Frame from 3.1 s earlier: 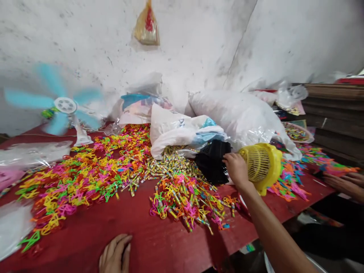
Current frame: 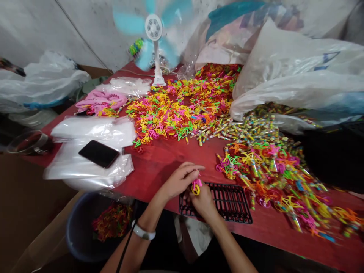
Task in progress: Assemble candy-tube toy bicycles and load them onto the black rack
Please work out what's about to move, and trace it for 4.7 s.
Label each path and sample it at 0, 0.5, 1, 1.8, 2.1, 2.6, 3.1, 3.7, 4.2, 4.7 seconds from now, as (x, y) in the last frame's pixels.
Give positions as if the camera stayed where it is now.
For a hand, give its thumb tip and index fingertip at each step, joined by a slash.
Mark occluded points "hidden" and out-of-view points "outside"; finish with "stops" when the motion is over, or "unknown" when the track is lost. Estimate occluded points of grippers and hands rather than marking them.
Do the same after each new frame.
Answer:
pink toy bicycle with yellow wheel: (196, 186) (183, 186) (184, 188) (183, 181) (183, 183) (184, 183) (185, 183) (187, 180) stops
green toy bicycle with red wheel: hidden hidden (228, 162) (212, 191) (210, 191) (209, 184) (207, 185) (213, 193) (208, 197) (209, 198)
left hand: (198, 172)/(204, 170) (187, 174)/(193, 176) (189, 175)/(196, 176) (181, 184)/(189, 183) (174, 182)/(182, 185) (178, 179)/(184, 171) (181, 178)/(187, 171) (177, 182)/(185, 180) (179, 181)/(188, 182) (181, 180)/(188, 181)
right hand: (187, 187)/(184, 185) (187, 185)/(179, 177) (225, 168)/(229, 171) (198, 192)/(198, 192) (197, 192)/(197, 191) (197, 182)/(195, 180) (196, 184)/(194, 183) (198, 190)/(198, 188) (197, 194)/(196, 194) (197, 194)/(195, 194)

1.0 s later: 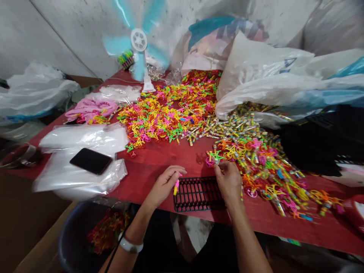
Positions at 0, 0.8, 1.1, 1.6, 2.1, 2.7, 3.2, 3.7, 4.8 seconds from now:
pink toy bicycle with yellow wheel: (176, 186) (177, 180) (177, 182) (177, 182) (177, 182) (179, 179) stops
green toy bicycle with red wheel: (214, 158) (201, 186) (199, 186) (198, 179) (196, 181) (202, 187) (198, 192) (199, 192) (187, 205)
left hand: (179, 173)/(187, 174) (175, 183)/(182, 182) (168, 183)/(176, 184) (171, 179)/(176, 170) (173, 177)/(178, 170) (171, 182)/(178, 179) (173, 181)/(181, 181) (174, 180)/(181, 180) (173, 184)/(181, 181)
right hand: (214, 164)/(218, 167) (190, 189)/(191, 190) (189, 189)/(190, 189) (189, 179)/(188, 179) (188, 182)/(187, 181) (190, 187)/(190, 185) (189, 191)/(189, 191) (190, 192)/(188, 191) (182, 204)/(177, 201)

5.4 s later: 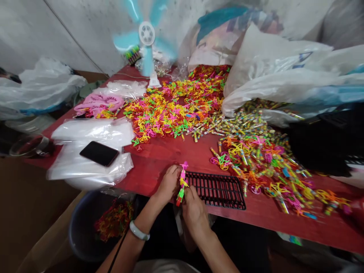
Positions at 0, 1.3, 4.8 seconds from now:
black slotted rack: (212, 190) (212, 190) (208, 198)
pink toy bicycle with yellow wheel: (184, 172) (187, 169) (184, 184)
green toy bicycle with red wheel: (181, 193) (186, 199) (186, 199)
green toy bicycle with pink wheels: hidden (223, 157) (205, 176)
left hand: (181, 175)/(184, 175) (187, 171)/(191, 168) (163, 181)/(168, 182)
right hand: (189, 200)/(179, 191) (219, 155)/(218, 154) (193, 178)/(195, 173)

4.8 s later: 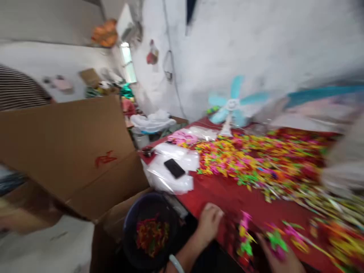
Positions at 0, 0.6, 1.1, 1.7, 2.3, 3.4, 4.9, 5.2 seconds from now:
black slotted rack: (263, 246) (263, 246) (303, 261) (284, 251) (284, 254) (301, 259) (300, 259) (301, 255)
pink toy bicycle with yellow wheel: (245, 224) (245, 224) (245, 218) (246, 211) (245, 211) hidden hidden hidden
green toy bicycle with pink wheels: (277, 241) (276, 235) (249, 231) (248, 229) (248, 229) (247, 230) hidden hidden
pink toy bicycle with green handlebar: (296, 237) (296, 237) (296, 237) (296, 237) (311, 242) (261, 234) (258, 230) (250, 223)
yellow toy bicycle with pink handlebar: hidden hidden hidden hidden (312, 212) (312, 212) (267, 258) (267, 260)
left hand: (221, 210)/(225, 216) (254, 206)/(255, 202) (250, 204)/(253, 206) (259, 213)/(256, 215) (258, 214)/(257, 215) (268, 217)/(270, 219) (266, 217)/(269, 226) (270, 222)/(279, 227)
right hand: (258, 232)/(262, 233) (264, 228)/(262, 227) (250, 231)/(242, 220) (320, 243)/(307, 236) (296, 237)/(299, 243) (255, 228)/(253, 227) (253, 265)/(245, 245) (257, 269)/(247, 248)

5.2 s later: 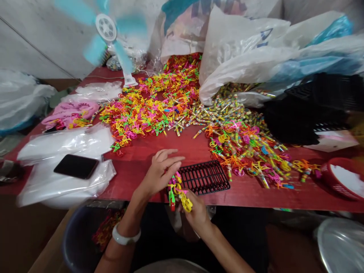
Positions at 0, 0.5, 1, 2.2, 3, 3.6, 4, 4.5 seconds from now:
black slotted rack: (200, 179) (200, 179) (200, 180) (187, 181) (193, 178) stops
yellow toy bicycle with pink handlebar: (185, 200) (194, 204) (182, 204) (168, 202) stops
orange toy bicycle with red wheel: hidden hidden hidden (207, 161) (178, 170) (174, 173) (176, 173) (175, 169)
pink toy bicycle on candy tube: hidden hidden hidden hidden hidden hidden (237, 125) (224, 151)
left hand: (180, 167)/(186, 164) (181, 184)/(189, 189) (177, 182)/(183, 175) (170, 163)/(177, 157) (173, 157)/(177, 161) (178, 161)/(176, 164) (177, 157)/(177, 162) (183, 167)/(183, 158)
right hand: (184, 202)/(174, 196) (188, 201)/(181, 198) (183, 201)/(173, 198) (209, 171)/(206, 171) (177, 174)/(172, 173) (178, 175)/(168, 167) (229, 132)/(228, 136) (212, 153)/(212, 154)

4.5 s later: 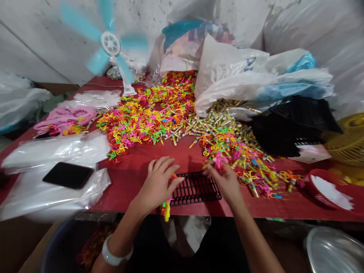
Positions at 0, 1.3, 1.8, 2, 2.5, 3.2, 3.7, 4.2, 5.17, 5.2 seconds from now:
orange toy bicycle with red wheel: (173, 178) (172, 174) (172, 171) (171, 172) (171, 177) hidden hidden hidden hidden hidden
pink toy bicycle on candy tube: (218, 162) (171, 205) (171, 199) (172, 201) (169, 209) stops
orange toy bicycle with yellow wheel: hidden hidden (216, 154) (217, 152) (203, 159) (182, 170) (172, 176) stops
green toy bicycle with pink handlebar: hidden hidden hidden hidden hidden (210, 159) (210, 159) (210, 161) (198, 174) (198, 173)
left hand: (180, 176)/(180, 168) (175, 192)/(176, 190) (177, 190)/(177, 187) (177, 192)/(176, 188) (176, 185)/(177, 178) (175, 173)/(175, 168) (179, 177)/(179, 170) (181, 177)/(179, 168) (186, 170)/(190, 168) (186, 170)/(189, 167)
right hand: (207, 164)/(207, 164) (175, 198)/(169, 201) (220, 155)/(220, 153) (225, 158)/(223, 158) (210, 166)/(210, 167) (177, 176)/(176, 175) (202, 168)/(196, 165) (213, 161)/(215, 162) (193, 180)/(191, 180) (193, 180)/(190, 179)

